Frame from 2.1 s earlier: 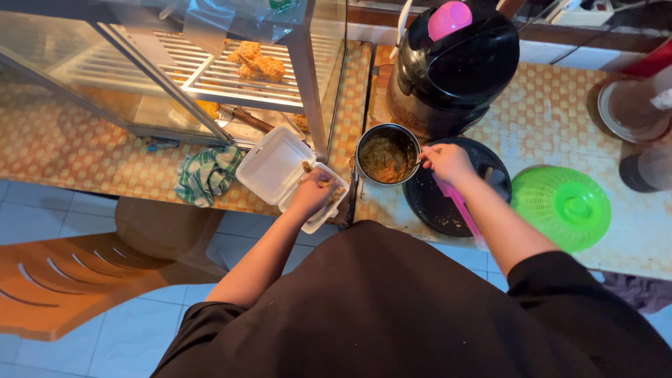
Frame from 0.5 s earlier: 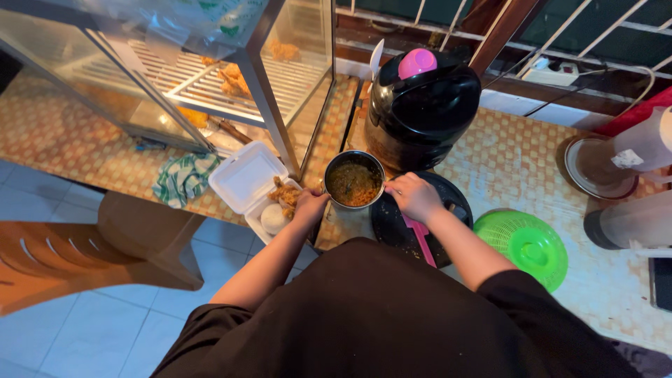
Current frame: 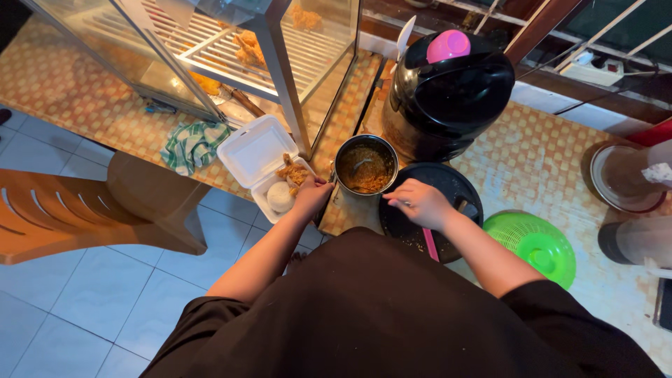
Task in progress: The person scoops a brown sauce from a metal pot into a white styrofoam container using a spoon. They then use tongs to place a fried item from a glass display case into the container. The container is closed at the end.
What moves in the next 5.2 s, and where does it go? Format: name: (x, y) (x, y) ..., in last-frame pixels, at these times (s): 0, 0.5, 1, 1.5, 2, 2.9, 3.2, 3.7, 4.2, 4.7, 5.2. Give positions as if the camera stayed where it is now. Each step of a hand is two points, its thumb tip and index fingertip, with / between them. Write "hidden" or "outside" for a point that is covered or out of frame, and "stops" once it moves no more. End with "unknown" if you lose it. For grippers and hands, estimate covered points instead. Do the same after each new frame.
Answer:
long metal spoon: (382, 194) (386, 174) (372, 163) (373, 174) (374, 182) (386, 175) (379, 171) (372, 176) (376, 168) (369, 184) (372, 181)
left hand: (331, 186)/(322, 184) (327, 183)/(322, 182) (332, 178)/(329, 181) (337, 174)/(333, 172) (336, 174)/(335, 172) (319, 174)/(313, 168) (317, 178)/(311, 169) (299, 171)/(300, 160) (289, 176)/(291, 167) (296, 174)/(298, 167) (316, 179)/(314, 168)
right hand: (392, 205)/(387, 199) (390, 176)/(392, 173) (377, 170)/(376, 162) (380, 193)/(379, 182) (385, 188)/(380, 183) (388, 181)/(390, 181) (385, 169)/(383, 170) (375, 181)/(376, 176) (382, 174)/(383, 175) (373, 190)/(373, 188) (375, 181)/(374, 181)

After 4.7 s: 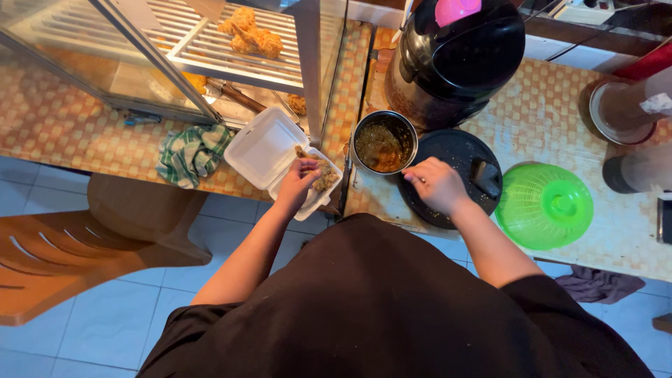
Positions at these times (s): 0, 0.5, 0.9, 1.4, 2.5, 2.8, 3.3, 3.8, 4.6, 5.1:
long metal spoon: (403, 170) (403, 166) (405, 150) (403, 144) (400, 178) (399, 156) (424, 154) (419, 153) (410, 164) (410, 172)
left hand: (318, 171)/(315, 163) (339, 173)/(332, 161) (359, 161)/(352, 166) (356, 160)/(350, 164) (357, 155)/(350, 158) (357, 157)/(351, 158) (357, 156)/(346, 158) (295, 153)/(306, 154) (265, 167)/(279, 169) (254, 166)/(266, 168)
right hand: (409, 176)/(408, 173) (407, 166)/(405, 165) (420, 167)/(412, 159) (411, 147)/(413, 148) (406, 192)/(402, 184) (403, 173)/(400, 166) (434, 162)/(430, 159) (441, 145)/(430, 150) (455, 168)/(442, 171) (455, 185)/(440, 184)

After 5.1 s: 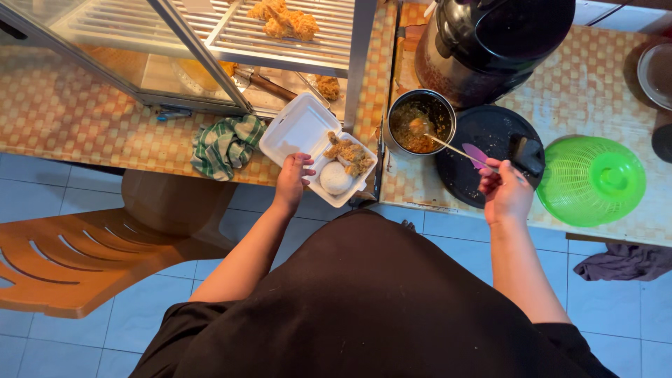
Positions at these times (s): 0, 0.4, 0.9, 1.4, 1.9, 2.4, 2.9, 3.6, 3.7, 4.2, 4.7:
long metal spoon: (457, 151) (382, 165) (382, 162) (376, 171) (382, 160) (470, 134) (456, 140) (466, 130) (465, 128) (451, 129) (393, 157)
left hand: (298, 156)/(308, 157) (293, 160)/(303, 161) (285, 164)/(297, 164) (286, 163)/(298, 163) (291, 163)/(302, 164) (328, 151)/(340, 148) (332, 168)/(342, 164) (326, 176)/(335, 172) (324, 175)/(333, 171) (313, 168)/(323, 165) (292, 167)/(303, 165)
right hand: (507, 161)/(491, 161) (398, 178)/(394, 171) (394, 180)/(392, 172) (381, 185)/(379, 177) (396, 178)/(395, 171) (519, 141)/(503, 142) (463, 136)/(454, 138) (514, 122)/(499, 128) (516, 121)/(501, 127) (506, 121)/(490, 127) (406, 171)/(402, 162)

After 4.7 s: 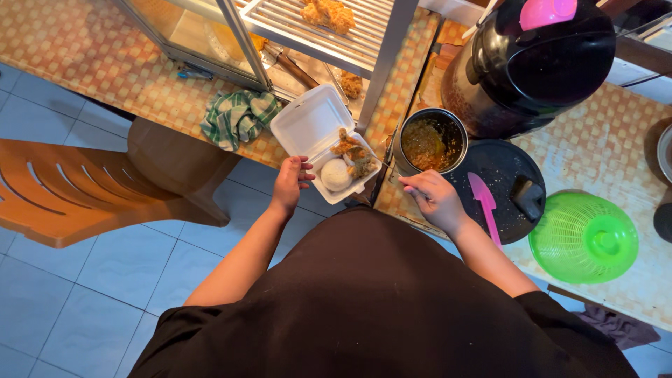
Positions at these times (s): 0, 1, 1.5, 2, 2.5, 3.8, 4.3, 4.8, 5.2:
long metal spoon: (395, 173) (403, 171) (404, 171) (459, 156) (454, 166) (470, 167) (442, 172) (399, 189) (401, 187)
left hand: (295, 159)/(307, 159) (297, 156)/(309, 157) (303, 155)/(314, 155) (320, 161)/(332, 160) (334, 170)/(342, 168) (331, 162)/(342, 160) (317, 156)/(328, 155) (305, 153)/(317, 153) (307, 149)/(318, 151)
right hand: (404, 190)/(402, 180) (416, 183)/(413, 178) (416, 185)/(415, 180) (500, 168)/(485, 165) (459, 167)/(456, 165) (503, 170)/(491, 170) (480, 189)/(467, 186) (408, 205)/(406, 198) (416, 205)/(413, 199)

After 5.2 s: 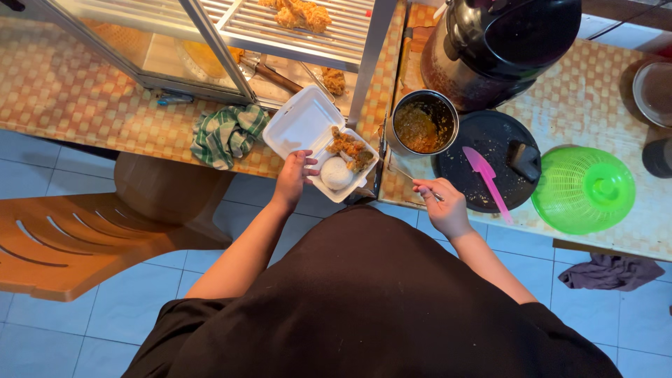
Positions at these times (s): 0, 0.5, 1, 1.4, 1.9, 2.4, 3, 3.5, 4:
long metal spoon: (401, 173) (394, 159) (410, 154) (407, 154) (416, 140) (459, 136) (453, 131) (479, 145) (479, 145)
metal tongs: (318, 82) (318, 82) (318, 82) (318, 82) (318, 82) (318, 82) (318, 82) (318, 82) (336, 99)
left hand: (300, 154)/(311, 154) (305, 154)/(315, 153) (310, 158)/(319, 157) (327, 156)/(324, 153) (320, 169)/(306, 164) (402, 153)/(388, 143) (341, 182)/(336, 175) (273, 164)/(272, 156) (235, 160)/(239, 150)
right hand: (419, 188)/(415, 182) (413, 169)/(407, 165) (449, 156)/(435, 158) (445, 153)/(432, 155) (471, 135)/(456, 139) (489, 131)/(480, 131) (479, 131)/(467, 124) (327, 141)/(321, 130) (321, 105)/(335, 97)

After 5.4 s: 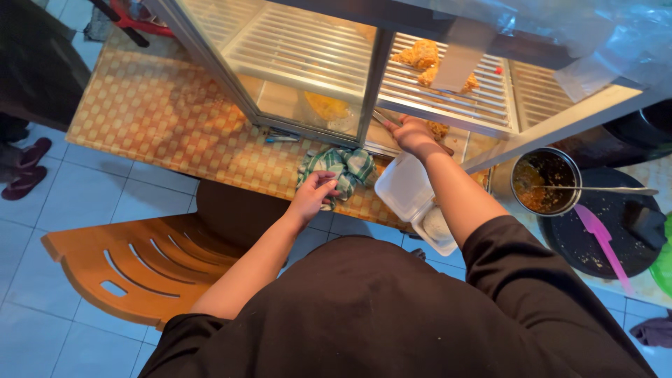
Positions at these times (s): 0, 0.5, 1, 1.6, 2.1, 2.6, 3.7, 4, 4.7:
metal tongs: (388, 122) (376, 117) (365, 121) (395, 127) (422, 137) (458, 180) (499, 237) (490, 237) (496, 247)
yellow fried omelette: (328, 106) (328, 106) (321, 108) (354, 116) (387, 128) (420, 160) (447, 203) (441, 209) (436, 207)
left hand: (332, 183)/(334, 176) (319, 186)/(321, 179) (313, 184)/(315, 178) (338, 174)/(341, 168) (351, 173)/(355, 168) (371, 183)/(373, 179) (396, 224)/(393, 217) (397, 218)/(394, 213) (392, 218)/(391, 213)
right hand: (383, 121)/(397, 120) (373, 120)/(385, 114) (370, 126)/(367, 127) (403, 133)/(405, 143) (434, 149)/(436, 156) (481, 201)/(478, 207) (510, 247)/(515, 241) (515, 254)/(512, 248) (506, 263)/(521, 250)

